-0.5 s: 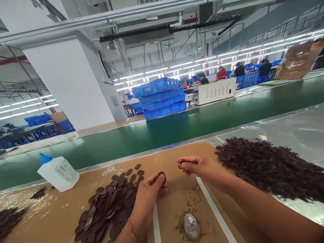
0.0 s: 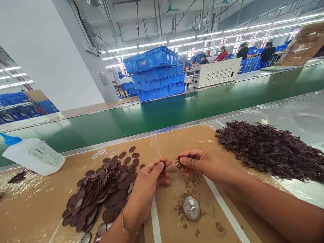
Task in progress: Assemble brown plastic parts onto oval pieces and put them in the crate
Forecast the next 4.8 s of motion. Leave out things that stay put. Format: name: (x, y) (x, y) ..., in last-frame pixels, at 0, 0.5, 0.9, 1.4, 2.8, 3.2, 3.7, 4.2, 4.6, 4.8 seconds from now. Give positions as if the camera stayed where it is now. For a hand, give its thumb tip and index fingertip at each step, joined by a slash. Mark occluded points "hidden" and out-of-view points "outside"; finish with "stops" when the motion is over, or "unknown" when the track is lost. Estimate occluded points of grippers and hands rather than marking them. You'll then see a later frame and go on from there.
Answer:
brown oval piece: (163, 167) (164, 167) (167, 165) (169, 167) (183, 180) (183, 180) (182, 180) (181, 179) (183, 182) (183, 182)
brown plastic part with legs: (180, 163) (188, 171) (186, 199) (183, 206) (192, 176) (188, 179) (186, 180) stops
left hand: (164, 161)/(167, 159) (165, 167)/(166, 158) (169, 170)/(166, 158) (174, 173)/(170, 160) (190, 193)/(183, 168) (190, 192)/(184, 168) (189, 191)/(183, 169) (190, 190)/(183, 168) (192, 194)/(185, 171) (192, 191)/(187, 172)
right hand: (180, 159)/(176, 161) (186, 170)/(186, 171) (187, 204)/(187, 204) (187, 208)/(187, 211) (190, 170)/(188, 169) (189, 178)/(187, 175) (186, 179)/(182, 177) (186, 181)/(182, 177) (185, 184)/(183, 181) (184, 184)/(185, 185)

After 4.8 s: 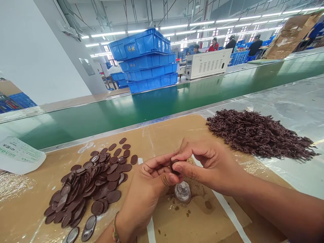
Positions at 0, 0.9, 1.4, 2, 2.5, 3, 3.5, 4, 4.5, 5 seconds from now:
right hand: (174, 168)/(176, 169) (172, 168)/(177, 174) (175, 168)/(180, 175) (174, 170)/(179, 175) (174, 169)/(179, 173) (173, 169)/(177, 170) (174, 172)/(178, 169) (174, 170)/(178, 170) (173, 165)/(172, 164) (175, 163)/(173, 164)

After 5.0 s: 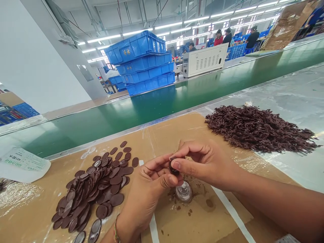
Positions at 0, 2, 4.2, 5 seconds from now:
brown oval piece: (174, 167) outside hidden hidden
brown plastic part with legs: (175, 166) outside hidden hidden
brown oval piece: hidden hidden (151, 155) (159, 160)
right hand: (173, 165)/(172, 165) outside (237, 145)/(236, 145) (218, 136)/(218, 138)

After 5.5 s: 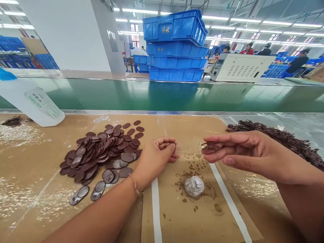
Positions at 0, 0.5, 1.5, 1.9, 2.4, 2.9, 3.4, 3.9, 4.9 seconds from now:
brown oval piece: (174, 147) (172, 143) (173, 142) (181, 144) (175, 141) (178, 143) (179, 143) (192, 153) (191, 152)
brown plastic part with legs: (211, 146) (199, 179) (201, 165) (206, 155) (195, 154) (192, 154) (200, 144) (206, 149) (199, 153)
left hand: (176, 144)/(176, 142) (177, 149)/(174, 136) (182, 148)/(175, 135) (192, 151)/(183, 134) (185, 147)/(176, 133) (186, 150)/(178, 135) (187, 150)/(179, 133) (200, 163)/(196, 142) (198, 161)/(191, 143)
right hand: (217, 158)/(202, 141) (201, 184)/(199, 188) (200, 170)/(203, 170) (205, 156)/(207, 158) (195, 156)/(195, 158) (195, 157)/(193, 158) (198, 144)/(198, 145) (208, 148)/(205, 147) (200, 155)/(199, 151)

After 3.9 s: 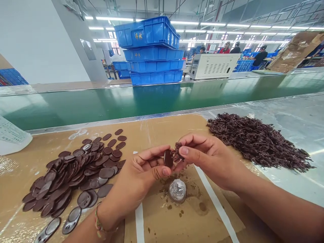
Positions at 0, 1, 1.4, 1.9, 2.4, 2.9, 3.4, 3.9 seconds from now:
brown plastic part with legs: (177, 153) (172, 158) stops
left hand: (175, 168)/(172, 146) (173, 167)/(168, 147) (175, 166)/(169, 148) (176, 170)/(170, 151) stops
right hand: (178, 152)/(177, 151) (173, 160)/(172, 156) (172, 164)/(172, 161) (173, 164)/(176, 168) (174, 165)/(177, 168) (173, 163)/(177, 166) stops

